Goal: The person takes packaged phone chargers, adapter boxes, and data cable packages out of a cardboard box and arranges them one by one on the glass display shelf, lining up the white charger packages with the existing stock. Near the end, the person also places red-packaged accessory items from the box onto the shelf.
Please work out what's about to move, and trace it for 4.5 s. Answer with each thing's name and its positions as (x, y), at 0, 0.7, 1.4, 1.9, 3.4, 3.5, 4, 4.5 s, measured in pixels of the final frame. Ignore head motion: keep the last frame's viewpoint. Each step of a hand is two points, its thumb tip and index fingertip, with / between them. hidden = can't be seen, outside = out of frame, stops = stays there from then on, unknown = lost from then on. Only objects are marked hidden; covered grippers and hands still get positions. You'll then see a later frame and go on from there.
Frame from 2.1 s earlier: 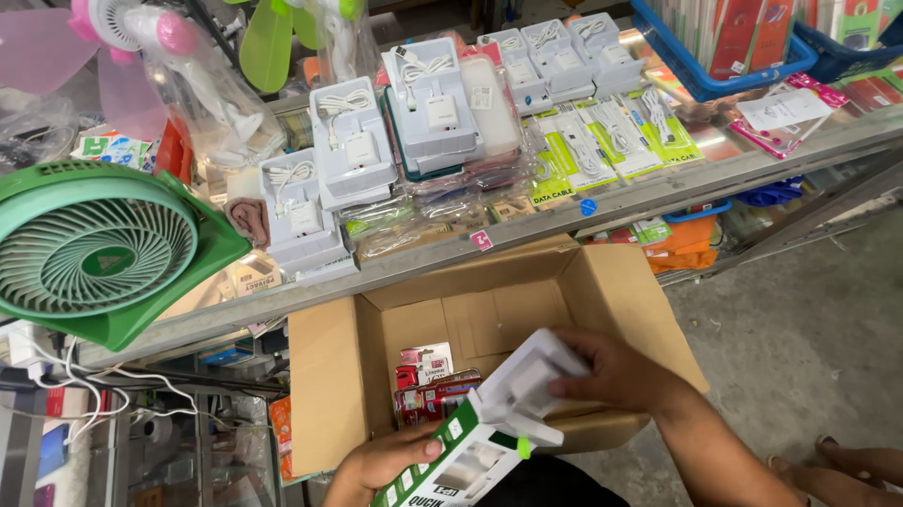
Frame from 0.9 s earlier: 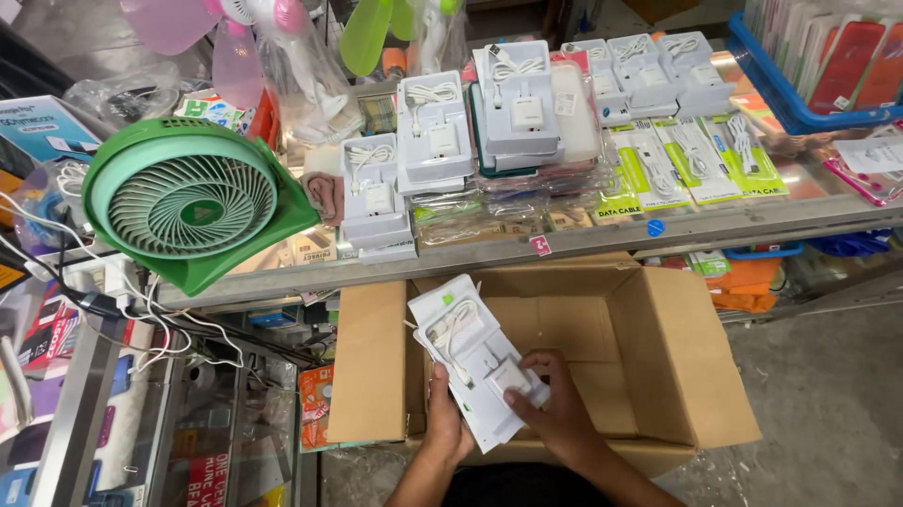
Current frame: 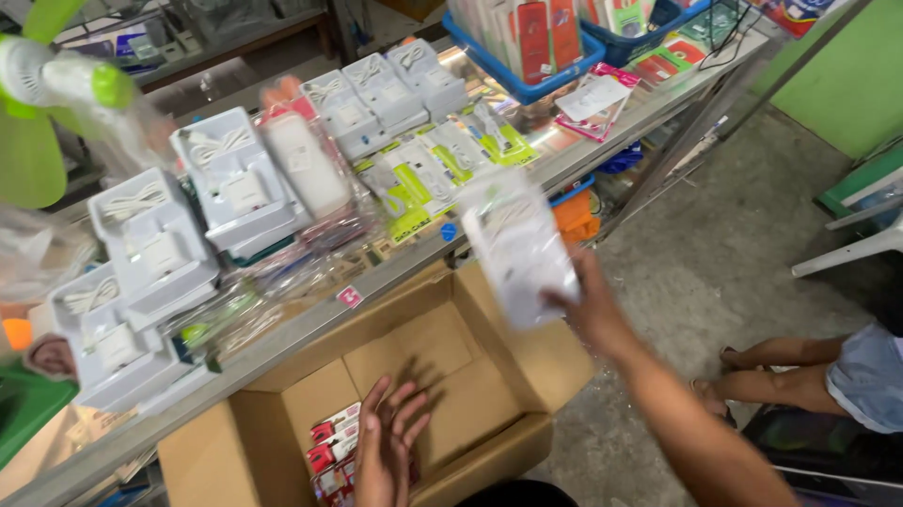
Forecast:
white tray with charger and cable: (518, 246) (550, 140) (534, 147) stops
red battery blister pack: (336, 483) (336, 483) (336, 483) (340, 489) (323, 430) (317, 425) (299, 432) (300, 433)
left hand: (369, 415)/(384, 380) (369, 448)/(376, 425) (235, 499)/(238, 483) (292, 491)/(303, 471) (296, 455)/(302, 426) (280, 457)/(281, 422) (306, 476)/(273, 459) (290, 486)/(273, 492)
right hand: (541, 295)/(555, 251) (566, 152)/(567, 138) (421, 360)/(411, 341) (380, 470)/(374, 448) (394, 426)/(370, 419) (387, 422)/(363, 413) (375, 442)/(354, 418) (376, 447)/(358, 431)

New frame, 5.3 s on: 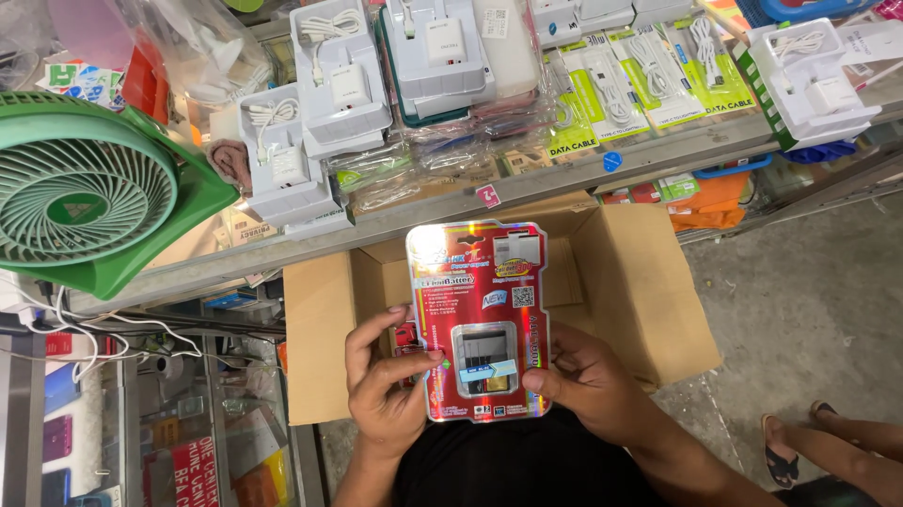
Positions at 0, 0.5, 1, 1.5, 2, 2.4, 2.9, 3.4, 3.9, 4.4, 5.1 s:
red battery blister pack: (480, 321) (465, 358) (587, 199) (590, 90) (574, 102) stops
red battery blister pack: hidden (456, 367) (456, 367) (456, 367) (456, 367) (456, 367) (442, 368) (445, 311) (444, 309) (441, 317) (463, 333)
left hand: (449, 361)/(433, 359) (425, 349)/(423, 325) (463, 362)/(464, 332) (454, 372)/(455, 346) (443, 377)/(445, 351) (391, 359)/(393, 340) (390, 366)/(396, 349) (424, 334)/(395, 293) (422, 333)/(411, 295) (453, 351)/(401, 300) (424, 323)/(429, 294)
right hand: (531, 377)/(508, 342) (525, 378)/(492, 346) (636, 241)/(630, 226) (617, 102)/(617, 89) (597, 117)/(605, 100) (487, 291)/(486, 277) (472, 364)/(475, 357) (500, 344)/(501, 338) (493, 357)/(491, 348) (490, 361)/(490, 344) (536, 331)/(514, 329)

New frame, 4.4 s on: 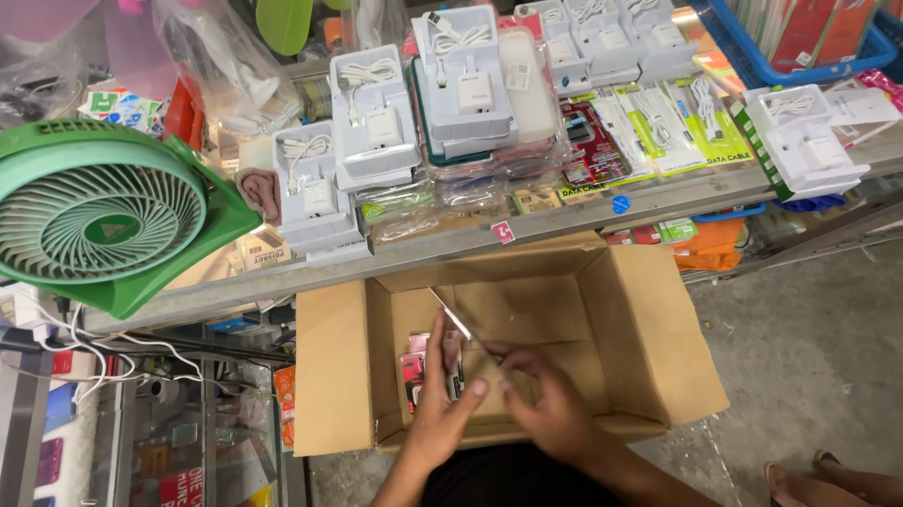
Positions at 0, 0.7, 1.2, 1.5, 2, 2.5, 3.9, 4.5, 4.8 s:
red battery blister pack: (464, 330) (486, 346) (527, 389) (562, 362) (634, 130) (580, 140) stops
red and white flash drive pack: (415, 372) (415, 372) (415, 372) (415, 372) (415, 372) (415, 372) (624, 112) (578, 116) (578, 116)
left hand: (473, 364)/(424, 312) (447, 336)/(451, 308) (495, 359)/(513, 333) (539, 354)/(544, 325) (459, 368)/(464, 343) (402, 377)/(408, 355) (390, 377)/(391, 366) (376, 361)/(373, 349) (378, 363)/(373, 349)
right hand: (508, 376)/(509, 360) (553, 348)/(531, 346) (530, 420)/(504, 388) (569, 381)/(549, 363) (640, 151)/(641, 143) (609, 139)/(624, 118) (658, 136)/(670, 121) (590, 187)/(585, 192) (443, 352)/(439, 317)

